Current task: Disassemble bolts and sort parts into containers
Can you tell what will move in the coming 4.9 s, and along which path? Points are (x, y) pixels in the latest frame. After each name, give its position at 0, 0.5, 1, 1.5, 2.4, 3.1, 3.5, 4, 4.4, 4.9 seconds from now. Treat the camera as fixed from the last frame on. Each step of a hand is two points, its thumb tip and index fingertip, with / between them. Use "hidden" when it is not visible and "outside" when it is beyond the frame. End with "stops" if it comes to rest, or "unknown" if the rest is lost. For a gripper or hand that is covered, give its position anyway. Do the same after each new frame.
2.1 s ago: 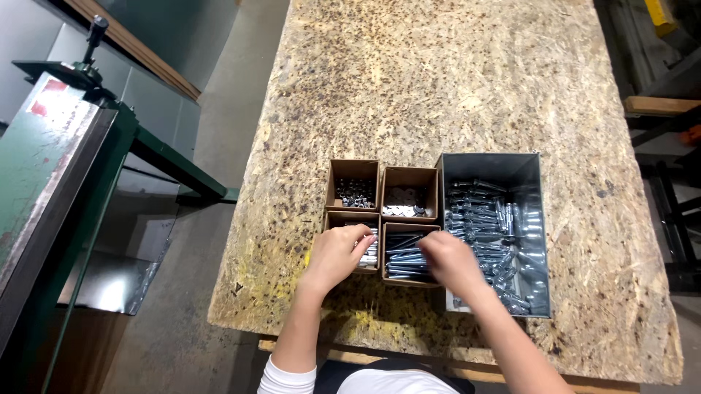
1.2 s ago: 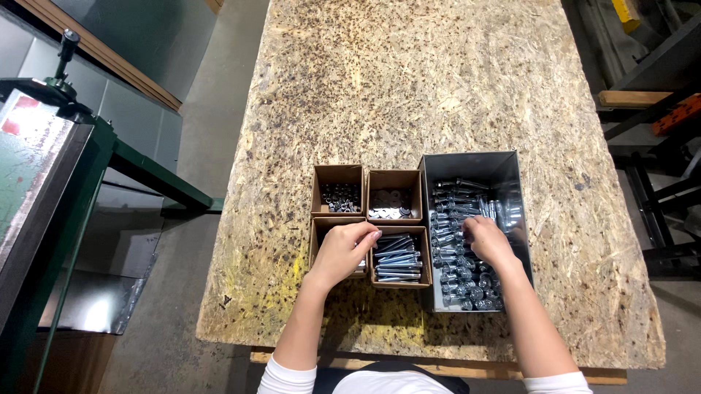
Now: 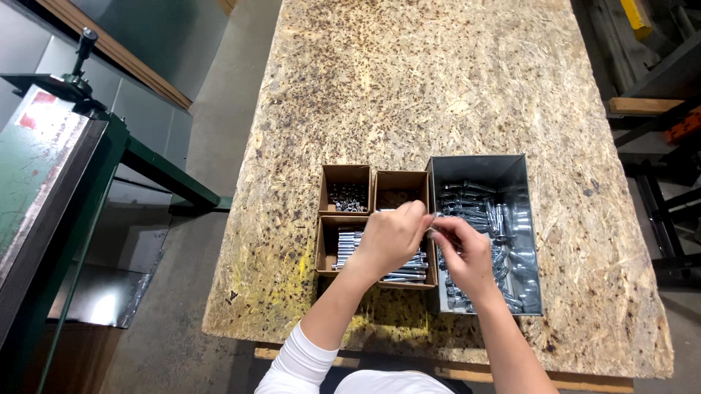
steel anchor bolt: (435, 224) (426, 227) (419, 227) (412, 227) (383, 197) (378, 186) (382, 183) (395, 189) (400, 191) (418, 194)
small hex nut: (462, 211) (424, 219) (415, 220) (406, 219) (378, 192) hidden hidden hidden hidden hidden
flat metal washer: hidden hidden hidden hidden hidden hidden (378, 179) (390, 184) (396, 187) (410, 186)
metal anchor sleeve: hidden hidden hidden hidden hidden hidden hidden (399, 192) (404, 194) (421, 197)
left hand: (430, 217)/(417, 223) (420, 218)/(417, 216) (412, 220)/(414, 213) (402, 221)/(406, 215) (380, 173)/(368, 202) (377, 162)/(367, 182) (359, 161)/(351, 168) (345, 185)/(346, 188) (374, 176)/(372, 175) (409, 186)/(415, 169)
right hand: (435, 233)/(432, 224) (430, 230)/(428, 220) (422, 229)/(418, 217) (415, 230)/(410, 218) (384, 205)/(385, 192) (375, 193)/(376, 180) (379, 192)/(382, 179) (393, 196)/(396, 184) (398, 200)/(400, 187) (418, 201)/(416, 188)

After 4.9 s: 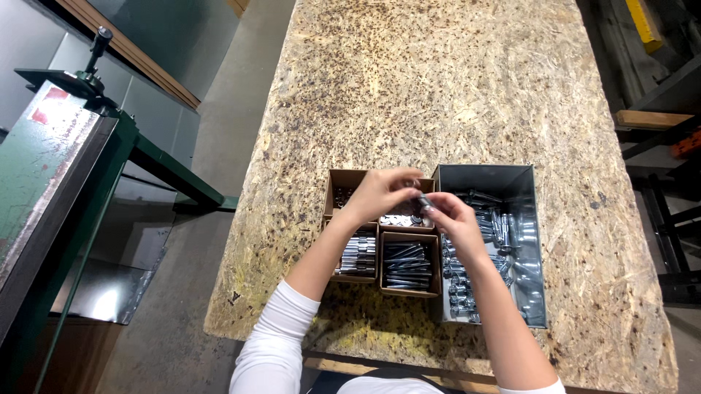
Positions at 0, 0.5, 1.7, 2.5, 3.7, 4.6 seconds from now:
steel anchor bolt: (426, 204) (475, 208) (398, 252) (427, 237) hidden hidden
metal anchor sleeve: (429, 207) (474, 205) (388, 250) hidden hidden hidden
left hand: (417, 196)/(424, 179) (419, 222)/(421, 216) (389, 257)/(386, 250) (347, 261)/(345, 258) (352, 248)/(355, 250) (356, 240)/(363, 240)
right hand: (426, 211)/(424, 198) (476, 218)/(475, 203) (395, 256)/(390, 242) (431, 244)/(426, 235) (409, 266)/(405, 264) (490, 220)/(501, 217)

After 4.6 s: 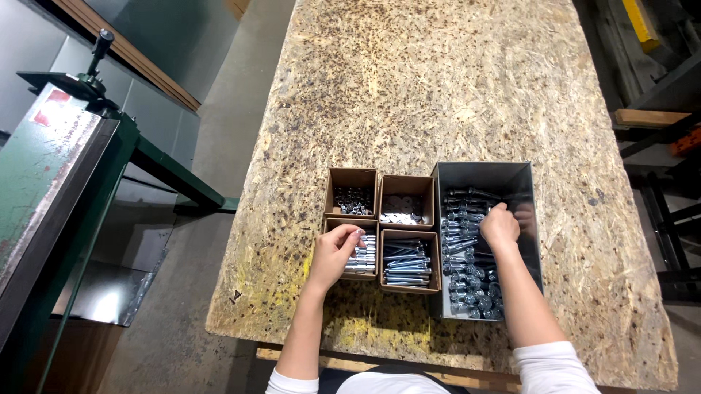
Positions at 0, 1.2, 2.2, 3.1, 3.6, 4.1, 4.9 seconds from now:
steel anchor bolt: hidden (419, 242) (417, 236) (412, 234) (414, 231) (408, 232) (418, 232)
small hex nut: hidden (414, 233) (413, 221) (411, 220) (411, 219) hidden hidden
left hand: (358, 234)/(366, 234) (409, 235)/(413, 231) (412, 221)/(405, 225) (409, 211)/(389, 235) (409, 223)/(398, 223) (399, 216)/(396, 219) (371, 184)/(373, 185)
right hand: (491, 216)/(501, 213) (421, 248)/(412, 238) (416, 235)/(410, 230) (412, 237)/(405, 228) (415, 235)/(408, 229) (412, 237)/(406, 231) (422, 236)/(413, 228)

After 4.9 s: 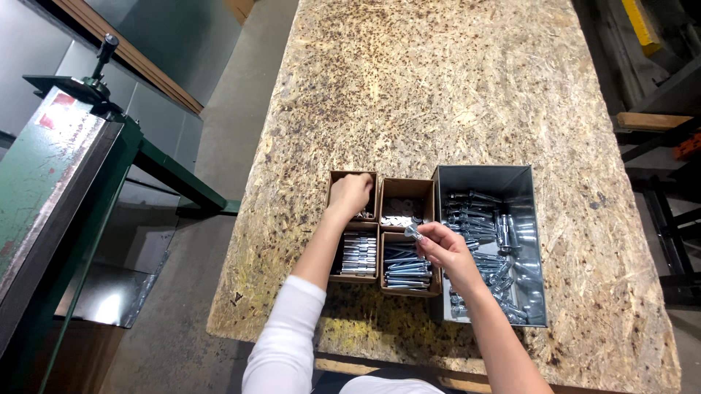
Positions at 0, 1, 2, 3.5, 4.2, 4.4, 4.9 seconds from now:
steel anchor bolt: (417, 235) (462, 214) (407, 229) (404, 246) hidden hidden hidden
metal anchor sleeve: (418, 236) (461, 212) (364, 225) hidden hidden hidden hidden
left hand: (371, 187)/(373, 188) (425, 217)/(421, 209) (351, 223)/(348, 227) (351, 229)/(353, 227) (380, 236)/(383, 238) (382, 238)/(387, 242) (384, 242)/(388, 247)
right hand: (421, 239)/(412, 231) (466, 219)/(458, 210) (423, 228)/(417, 231) (416, 256)/(410, 245) (471, 229)/(464, 218) (499, 257)/(489, 249) (508, 274)/(497, 275)

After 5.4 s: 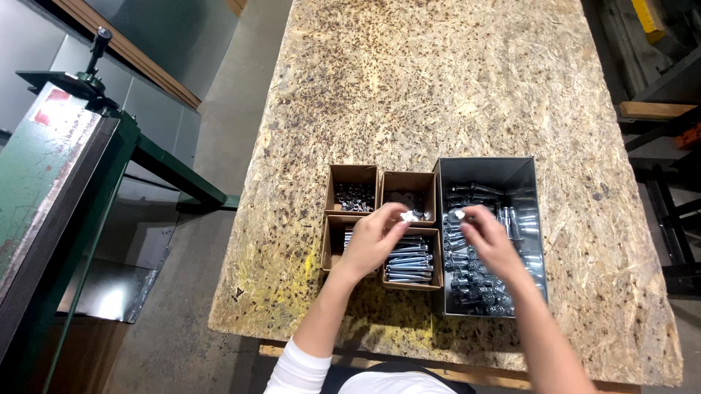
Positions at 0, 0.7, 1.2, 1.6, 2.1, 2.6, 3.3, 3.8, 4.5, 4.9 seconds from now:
steel anchor bolt: (462, 217) (420, 230) (418, 242) (413, 247) (409, 243) (409, 236) (405, 236) (412, 248) (415, 241) (423, 241)
small hex nut: (458, 213) (413, 222) (412, 238) (410, 235) (407, 232) (404, 228) hidden hidden hidden hidden
left hand: (407, 226)/(409, 215) (409, 225)/(409, 218) (411, 224)/(410, 224) (410, 224)/(394, 249) (404, 223)/(394, 243) (398, 230)/(402, 227) (400, 223)/(393, 243) (407, 219)/(397, 237) (381, 196)/(376, 217) (353, 185)/(352, 188)
right hand: (461, 229)/(456, 218) (423, 236)/(417, 229) (423, 244)/(416, 238) (416, 250)/(409, 243) (410, 248)/(408, 237) (408, 243)/(408, 232) (410, 237)/(403, 236) (405, 247)/(409, 243) (409, 242)/(411, 239) (417, 242)/(420, 237)

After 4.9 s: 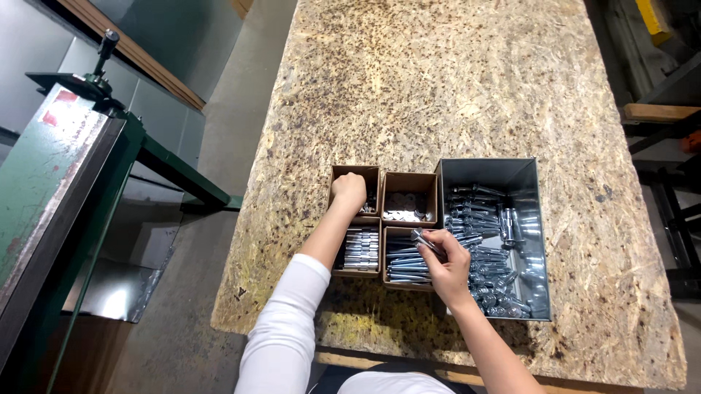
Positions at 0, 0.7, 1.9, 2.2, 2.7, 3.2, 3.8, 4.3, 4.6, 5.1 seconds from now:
steel anchor bolt: (427, 243) (424, 224) (444, 216) (421, 227) (434, 224) hidden hidden hidden hidden hidden
steel anchor bolt: hidden hidden hidden hidden hidden hidden hidden hidden (502, 283) (506, 257)
flat metal washer: (416, 234) (414, 215) hidden hidden hidden hidden hidden hidden hidden hidden
metal anchor sleeve: (426, 242) (423, 223) (440, 212) (411, 221) (355, 237) hidden hidden hidden hidden hidden
left hand: (357, 187)/(355, 190) (416, 224)/(424, 199) (440, 197)/(446, 196) (399, 215)/(397, 214) (344, 246)/(351, 247) (365, 241)/(364, 243) (387, 246)/(386, 247) (381, 251)/(380, 251) (381, 253)/(380, 253) (386, 255)/(387, 254)
right hand: (421, 244)/(424, 239) (418, 229)/(419, 213) (440, 225)/(447, 203) (418, 234)/(422, 219) (434, 235)/(432, 220) (422, 265)/(416, 263) (419, 265)/(413, 267) (506, 281)/(495, 276) (519, 285)/(501, 289) (494, 261)/(493, 257)

